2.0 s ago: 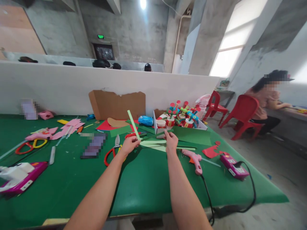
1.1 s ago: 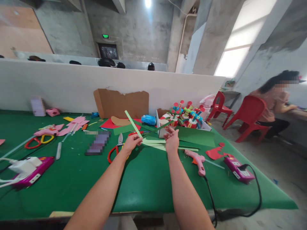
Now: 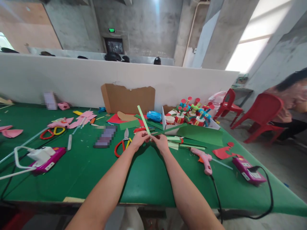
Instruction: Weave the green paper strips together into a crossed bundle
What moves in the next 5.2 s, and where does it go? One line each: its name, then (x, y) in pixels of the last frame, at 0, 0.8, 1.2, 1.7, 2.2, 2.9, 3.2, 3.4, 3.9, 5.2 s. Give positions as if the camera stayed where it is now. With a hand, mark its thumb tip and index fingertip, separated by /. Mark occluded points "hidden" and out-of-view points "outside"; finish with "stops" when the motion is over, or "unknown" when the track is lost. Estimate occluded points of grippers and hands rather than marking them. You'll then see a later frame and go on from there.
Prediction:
dark green paper strip: (167, 130) (168, 130) (171, 134) (170, 134) (169, 133) (167, 133) (167, 130) (167, 134) (167, 129) (141, 153)

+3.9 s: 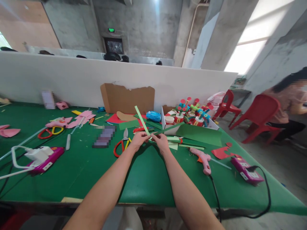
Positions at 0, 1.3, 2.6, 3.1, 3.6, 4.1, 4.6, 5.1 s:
light green paper strip: (142, 121) (147, 119) (155, 118) (154, 122) (155, 121) (156, 122) (157, 123) (161, 126)
dark green paper strip: (167, 129) (141, 153) (137, 135) (133, 133) (133, 133) (135, 130) (135, 129) (139, 122)

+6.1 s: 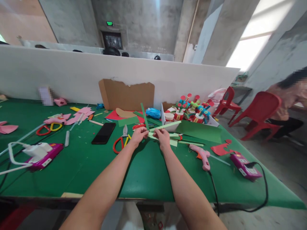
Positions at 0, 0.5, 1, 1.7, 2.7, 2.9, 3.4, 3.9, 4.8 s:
light green paper strip: (166, 126) (168, 131) (171, 130) (170, 130) (175, 130) (174, 130) (172, 131) (172, 131) (169, 129)
dark green paper strip: (145, 117) (148, 115) (151, 119) (150, 124) (157, 119) (155, 123) (152, 122) (153, 122) (147, 119)
left hand: (151, 131)/(147, 133) (152, 131)/(149, 133) (150, 130)/(148, 134) (153, 223)/(162, 197) (162, 165)/(164, 149) (160, 203)/(169, 175) (150, 132)/(150, 131) (153, 129)/(152, 130) (154, 131)/(151, 132)

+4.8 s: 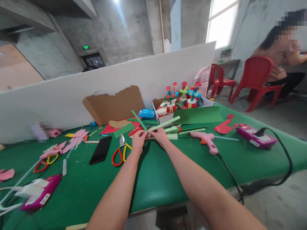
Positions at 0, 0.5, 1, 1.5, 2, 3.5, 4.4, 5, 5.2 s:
light green paper strip: (165, 123) (164, 123) (163, 120) (151, 137) (140, 147) (129, 134) (134, 121) stops
dark green paper strip: (139, 120) (137, 117) (138, 118) (139, 116) (139, 120) (147, 113) (159, 118) stops

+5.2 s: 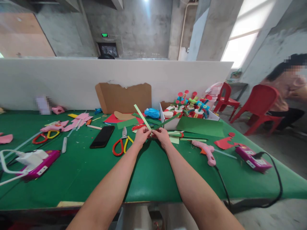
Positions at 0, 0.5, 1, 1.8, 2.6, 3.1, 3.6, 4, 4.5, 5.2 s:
dark green paper strip: (166, 121) (167, 122) (166, 121) (167, 122) (166, 126) (166, 126) (166, 125) (167, 126) (166, 127) (156, 136)

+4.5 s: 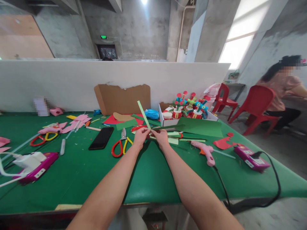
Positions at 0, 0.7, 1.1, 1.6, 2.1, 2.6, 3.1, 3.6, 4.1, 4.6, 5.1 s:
light green paper strip: (144, 116) (146, 114) (147, 114) (151, 112) (150, 113) (152, 114) (161, 118) (160, 118) (162, 116) (173, 117) (167, 122)
dark green paper strip: (165, 128) (155, 137) (138, 141) (136, 130) (134, 131) (135, 131) (142, 120) (139, 122) (135, 123) (147, 120) (145, 116)
left hand: (153, 129)/(150, 131) (153, 129)/(150, 131) (153, 130)/(151, 131) (153, 129)/(152, 129) (152, 129)/(149, 131) (152, 129)/(149, 132) (152, 127)/(149, 130) (151, 127)/(147, 132) (148, 125)/(145, 130) (133, 120)/(131, 124) (154, 130)/(151, 130)
right hand: (150, 129)/(151, 130) (151, 129)/(152, 130) (151, 129)/(152, 130) (152, 127)/(153, 127) (151, 127)/(152, 129) (150, 129)/(151, 130) (150, 128)/(153, 129) (149, 130)/(152, 131) (153, 130)/(156, 131) (160, 126)/(162, 129) (151, 128)/(153, 130)

